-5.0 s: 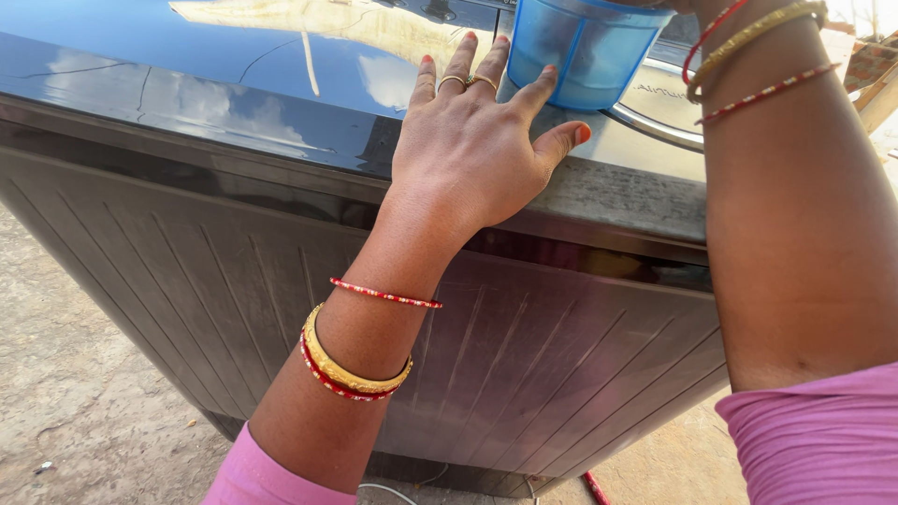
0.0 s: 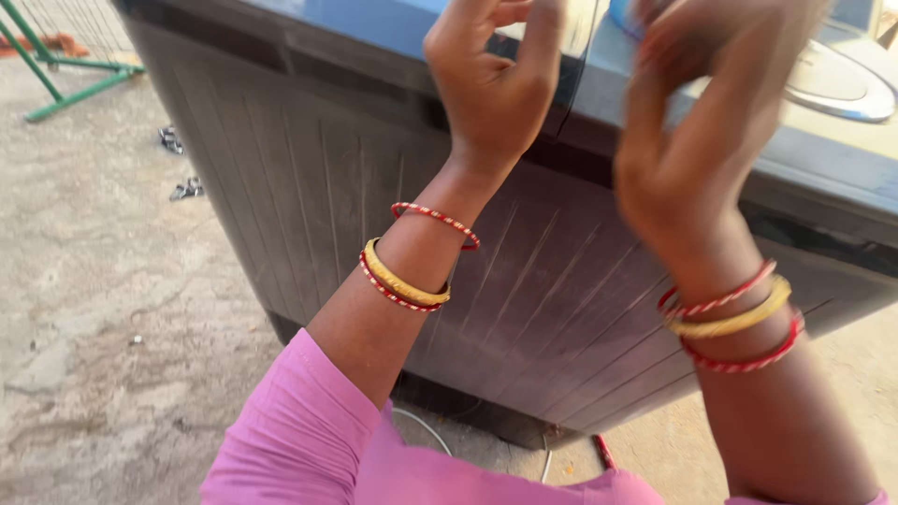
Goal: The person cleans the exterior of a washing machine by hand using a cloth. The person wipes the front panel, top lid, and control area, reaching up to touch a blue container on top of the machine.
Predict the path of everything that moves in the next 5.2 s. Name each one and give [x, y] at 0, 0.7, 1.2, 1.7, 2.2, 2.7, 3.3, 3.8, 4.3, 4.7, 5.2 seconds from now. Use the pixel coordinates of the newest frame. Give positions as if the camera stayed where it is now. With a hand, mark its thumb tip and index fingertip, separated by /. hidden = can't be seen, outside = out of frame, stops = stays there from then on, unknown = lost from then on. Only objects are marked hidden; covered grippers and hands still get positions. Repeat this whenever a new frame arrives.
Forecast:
left hand: outside [343, 279]/[336, 270] [347, 293]/[339, 280] [351, 298]/[343, 279] [290, 290]/[300, 271] [279, 294]/[293, 282] [232, 303]/[261, 286] [235, 304]/[259, 290] [231, 308]/[241, 299] [229, 318]/[216, 323] [205, 336]/[212, 332]
right hand: [602, 45]/[609, 45] [425, 367]/[413, 324] [391, 224]/[422, 143] [426, 386]/[388, 345] [342, 286]/[313, 224] [385, 338]/[344, 292] [348, 334]/[309, 289] [292, 249]/[245, 176] [297, 315]/[253, 267] [278, 298]/[232, 244] [204, 235]/[165, 148]

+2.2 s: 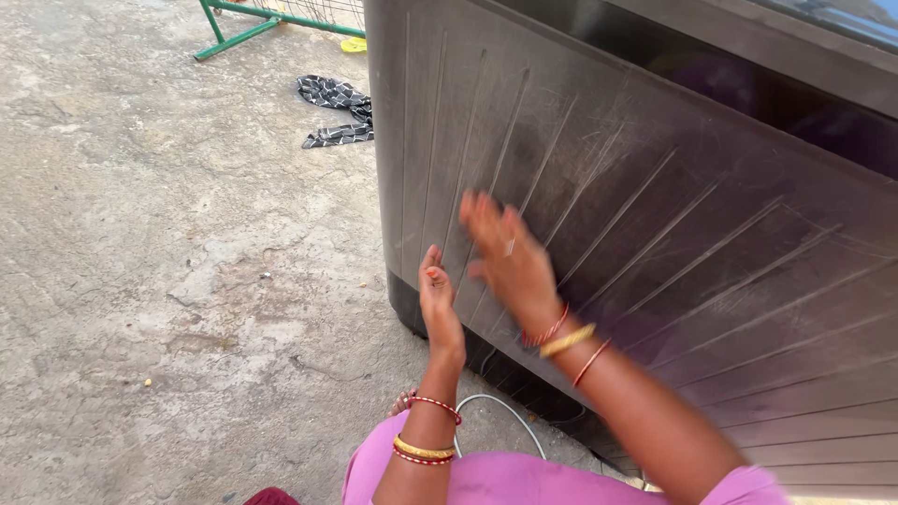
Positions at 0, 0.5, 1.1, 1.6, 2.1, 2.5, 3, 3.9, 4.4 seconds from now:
left hand: [431, 267]/[434, 249] [417, 268]/[423, 258] [375, 270]/[394, 257] [377, 271]/[390, 260] [372, 274]/[374, 266] [368, 283]/[350, 285] [345, 296]/[344, 293] [342, 280]/[345, 267] [472, 301]/[457, 293]
right hand: [474, 270]/[465, 205] [505, 329]/[479, 276] [461, 316]/[436, 267] [431, 226]/[411, 148] [415, 289]/[387, 237] [400, 269]/[371, 212] [352, 200]/[337, 113] [434, 312]/[401, 265] [589, 406]/[565, 377]

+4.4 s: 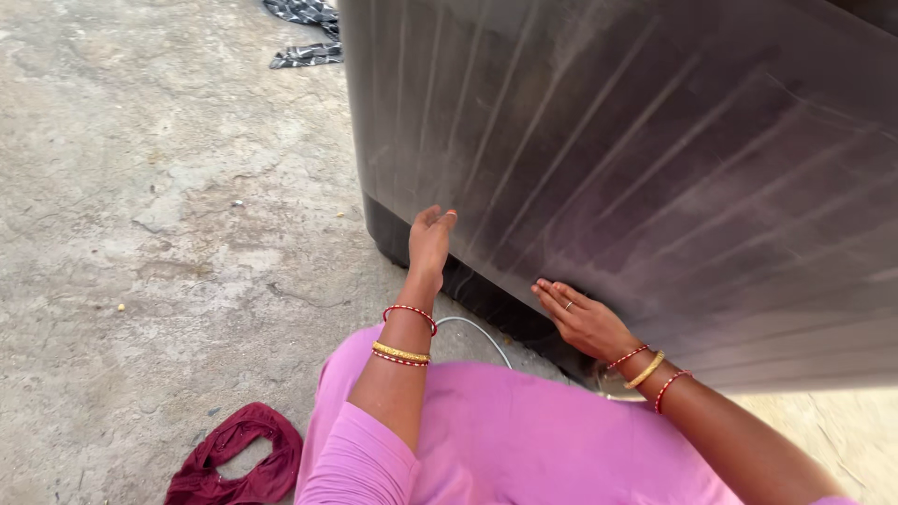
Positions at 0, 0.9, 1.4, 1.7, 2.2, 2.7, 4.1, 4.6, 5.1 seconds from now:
orange patterned cloth: hidden [527, 235] [589, 264] [656, 286] [667, 201] [607, 271] [787, 200] [727, 240] [638, 294]
left hand: [452, 215]/[437, 209] [520, 233]/[510, 226] [595, 268]/[583, 262] [652, 298]/[662, 296] [671, 213]/[677, 212] [611, 279]/[610, 278] [761, 219]/[805, 196] [716, 261]/[751, 247] [639, 311]/[653, 302]
right hand: [561, 313]/[541, 287] [585, 291]/[588, 278] [654, 289]/[658, 282] [685, 292]/[688, 285] [682, 291]/[686, 284] [687, 289]/[691, 284] [730, 287]/[735, 280] [770, 294]/[777, 293] [763, 298]/[767, 293]

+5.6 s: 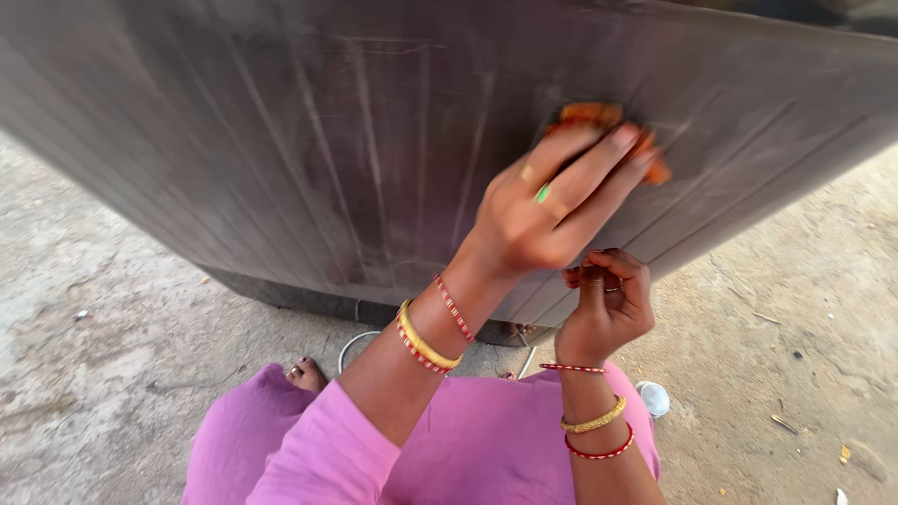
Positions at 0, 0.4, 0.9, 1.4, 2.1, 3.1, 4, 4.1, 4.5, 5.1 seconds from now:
orange patterned cloth: [606, 133] [510, 274] [476, 305] [472, 283] [517, 260] [568, 256] [548, 281] [539, 296] [538, 307] [544, 301]
left hand: [617, 165]/[642, 148] [516, 293]/[523, 289] [479, 334]/[480, 328] [460, 286]/[462, 271] [472, 300]/[480, 286] [501, 312]/[509, 298] [515, 327]/[517, 302] [512, 327]/[515, 304] [501, 326]/[501, 303] [507, 330]/[511, 307]
right hand: [595, 264]/[593, 261] [588, 258]/[589, 257] [562, 266]/[563, 264] [474, 317]/[460, 292] [513, 269]/[509, 258] [550, 260]/[557, 259] [547, 282]/[552, 282] [531, 302]/[536, 299] [550, 306]/[552, 298] [552, 307]/[552, 300]

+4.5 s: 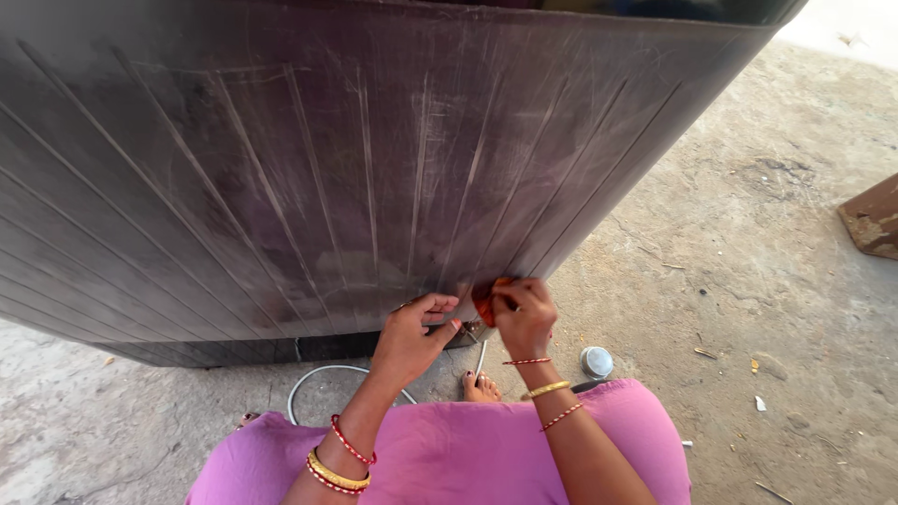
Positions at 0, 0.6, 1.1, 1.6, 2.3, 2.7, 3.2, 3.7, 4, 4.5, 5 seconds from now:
orange patterned cloth: [490, 299] [495, 292] [515, 281] [595, 204] [568, 167] [624, 176] [383, 170] [643, 155] [636, 70] [435, 37] [666, 119]
left hand: [459, 324]/[455, 302] [466, 327]/[465, 304] [456, 321]/[458, 303] [451, 308]/[427, 269] [435, 314]/[365, 247] [441, 311]/[372, 245] [412, 299]/[352, 251] [406, 270]/[345, 238] [407, 273]/[339, 230] [357, 293]/[316, 231] [373, 291]/[344, 239]
right hand: [501, 296]/[501, 288] [503, 296]/[501, 289] [534, 279]/[530, 264] [551, 219]/[616, 184] [490, 218]/[568, 168] [622, 182]/[685, 137] [369, 243]/[376, 177] [634, 157]/[696, 132] [530, 121]/[646, 86] [355, 150]/[436, 35] [640, 104]/[738, 98]

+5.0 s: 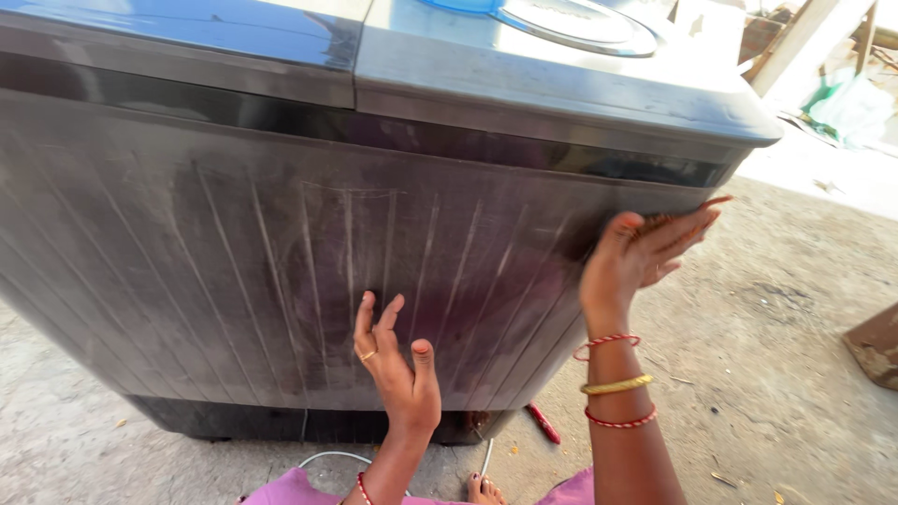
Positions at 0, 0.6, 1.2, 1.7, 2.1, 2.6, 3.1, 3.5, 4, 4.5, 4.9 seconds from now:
orange patterned cloth: [657, 222] [192, 106] [666, 175] [672, 195] [583, 312] [527, 372] [526, 353] [534, 375] [530, 369] [518, 374] [511, 388]
left hand: [422, 341]/[398, 300] [366, 319]/[333, 296] [421, 335]/[391, 306] [456, 350]/[432, 312] [492, 379]/[480, 335] [508, 402]/[510, 387] [491, 380]/[491, 371] [492, 382]/[493, 369] [489, 377]/[489, 368] [492, 385]/[489, 379] [485, 383]/[485, 376]
right hand: [635, 210]/[713, 209] [229, 238]/[202, 150] [603, 199]/[705, 145] [735, 169]/[723, 144] [543, 331]/[585, 319] [487, 371]/[538, 371] [443, 366]/[518, 347] [467, 373]/[515, 366] [512, 371]/[558, 369] [503, 383]/[520, 370] [509, 385]/[527, 394]

